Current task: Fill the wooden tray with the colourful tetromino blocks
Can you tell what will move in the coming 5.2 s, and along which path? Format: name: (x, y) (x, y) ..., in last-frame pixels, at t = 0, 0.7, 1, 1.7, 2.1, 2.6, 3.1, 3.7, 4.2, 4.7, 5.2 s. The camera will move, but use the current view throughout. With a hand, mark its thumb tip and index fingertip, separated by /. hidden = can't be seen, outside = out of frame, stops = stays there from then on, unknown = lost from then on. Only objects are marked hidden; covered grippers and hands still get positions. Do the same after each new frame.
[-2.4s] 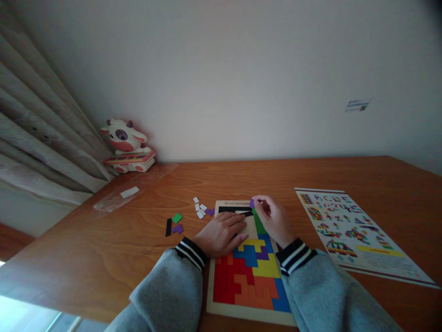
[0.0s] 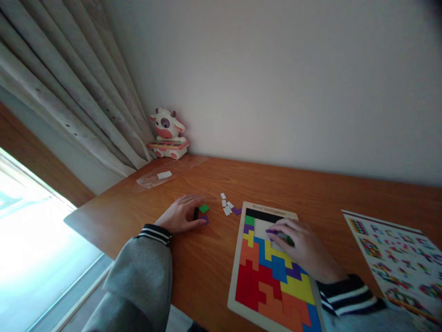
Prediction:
purple tetromino block: (272, 231) (273, 233) (274, 232) (281, 229) (284, 233) (301, 226) (316, 220) hidden hidden hidden hidden
black straight block: (196, 213) (203, 204) (200, 201) (254, 211) (264, 223) (296, 206) (324, 221) (308, 217) (301, 220) (303, 219) (305, 218)
green square block: (204, 208) (204, 208) (204, 208) (204, 208) (204, 208) (204, 208) (204, 208) (204, 208) (208, 208) (212, 205) (213, 203)
left hand: (205, 222)/(208, 201) (208, 210)/(206, 198) (206, 207)/(204, 196) (253, 212)/(253, 211) (262, 226)/(264, 224) (262, 226)/(265, 214) (226, 213)/(226, 195) (206, 220)/(208, 206) (205, 211)/(212, 207) (213, 210)/(215, 203) (215, 209)/(215, 200)
right hand: (271, 236)/(268, 232) (270, 238)/(267, 234) (272, 236)/(268, 231) (275, 229)/(272, 227) (275, 231)/(270, 226) (301, 213)/(302, 215) (325, 215)/(325, 218) (309, 211)/(299, 208) (294, 215)/(290, 216) (296, 214)/(292, 216) (297, 213)/(292, 214)

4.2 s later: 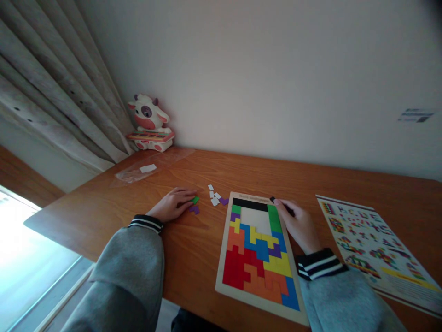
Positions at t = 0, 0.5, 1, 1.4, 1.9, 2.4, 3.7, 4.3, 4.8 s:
purple tetromino block: hidden hidden hidden hidden (287, 211) (283, 213) (295, 205) (279, 204) (260, 221)
black straight block: (282, 205) (284, 204) (286, 203) (285, 204) (281, 207) (280, 210) (276, 214) (276, 214) hidden
green square block: (195, 200) (200, 197) (201, 195) (200, 195) (199, 197) (199, 197) (264, 228) (266, 231) (266, 231)
left hand: (192, 203)/(199, 199) (200, 201)/(203, 195) (203, 200)/(203, 192) (202, 200)/(203, 193) (203, 201)/(202, 194) (201, 201)/(202, 193) (255, 228)/(269, 227) (246, 218)/(265, 221) (240, 211)/(256, 210)
right hand: (276, 202)/(273, 203) (278, 200)/(274, 203) (279, 199)/(274, 201) (276, 200)/(272, 201) (274, 206)/(273, 208) (272, 206)/(269, 209) (289, 201)/(291, 197) (284, 201)/(281, 200) (261, 218)/(258, 217)

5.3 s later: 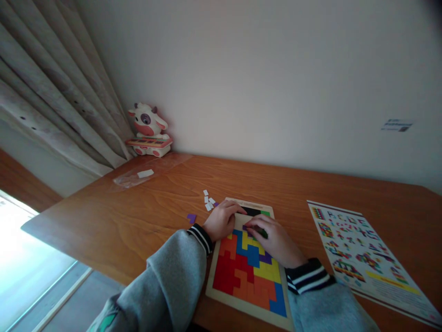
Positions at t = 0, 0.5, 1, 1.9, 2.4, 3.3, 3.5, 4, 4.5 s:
black straight block: hidden hidden (266, 218) (266, 215) (274, 205) (249, 217) (238, 220) stops
left hand: (231, 217)/(247, 216) (230, 214)/(246, 212) (222, 199)/(230, 195) (229, 218)/(234, 211) (229, 206)/(233, 204) (230, 210)/(236, 209) (228, 207)/(233, 206) (230, 211)/(236, 211) (233, 216)/(240, 211)
right hand: (249, 229)/(245, 228) (258, 220)/(254, 217) (264, 219)/(264, 217) (271, 213)/(269, 212) (275, 210)/(276, 205) (257, 216)/(250, 216) (245, 219)/(239, 220) (248, 226)/(236, 222) (248, 228)/(234, 220)

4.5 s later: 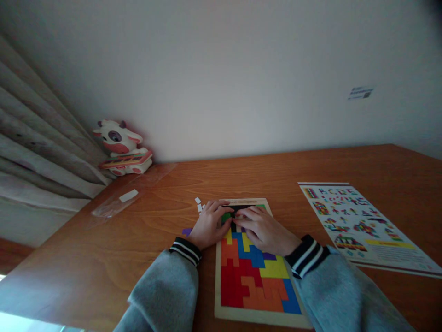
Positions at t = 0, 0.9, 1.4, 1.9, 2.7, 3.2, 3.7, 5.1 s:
purple tetromino block: (186, 231) (187, 235) (187, 237) (218, 209) (264, 193) (256, 199) (246, 216) (243, 230)
purple tetromino block: (214, 214) (214, 214) (214, 214) (214, 214) (214, 214) (216, 213) (211, 210) (234, 222)
left hand: (229, 220)/(235, 212) (217, 219)/(228, 212) (186, 242)/(190, 228) (224, 212)/(220, 205) (214, 215)/(216, 210) (214, 215)/(219, 211) (213, 212)/(216, 209) (234, 227)/(238, 219)
right hand: (247, 229)/(231, 223) (250, 223)/(240, 222) (249, 225)/(246, 227) (252, 209)/(247, 207) (267, 195)/(265, 194) (262, 201)/(258, 197) (252, 215)/(246, 212) (245, 228)/(244, 224)

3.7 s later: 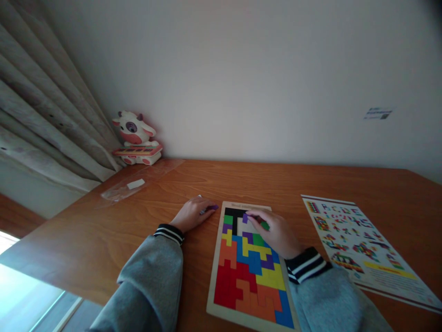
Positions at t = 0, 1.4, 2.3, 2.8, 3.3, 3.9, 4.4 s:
purple tetromino block: (245, 219) (241, 232) stops
purple tetromino block: (212, 207) (233, 222) (264, 205) (261, 208) (257, 211) (253, 220) (247, 226)
left hand: (214, 210)/(217, 208) (233, 227)/(237, 220) (250, 277)/(258, 269) (249, 255)/(254, 247) stops
right hand: (251, 219)/(246, 215) (243, 230)/(243, 226) (263, 208)/(264, 203) (262, 210)/(260, 204) (258, 213)/(260, 204) (255, 217)/(252, 212) (248, 225)/(248, 224)

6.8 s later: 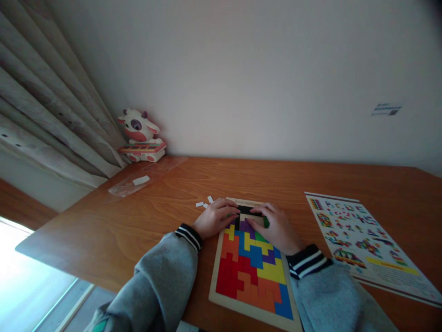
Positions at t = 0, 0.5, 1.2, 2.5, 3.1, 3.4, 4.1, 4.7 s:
small white block: (227, 209) (245, 216) (249, 217) (242, 216) stops
left hand: (237, 217)/(239, 215) (242, 218)/(244, 214) (249, 230)/(253, 223) (240, 232)/(242, 230) (242, 233)/(246, 225) (218, 205)/(219, 204) (214, 206)/(216, 205) (235, 217)/(235, 212)
right hand: (250, 219)/(251, 212) (248, 220)/(251, 216) (250, 222)/(250, 224) (249, 222)/(243, 216) (253, 218)/(246, 217) (253, 218)/(247, 216) (253, 217)/(247, 214) (251, 219)/(249, 218)

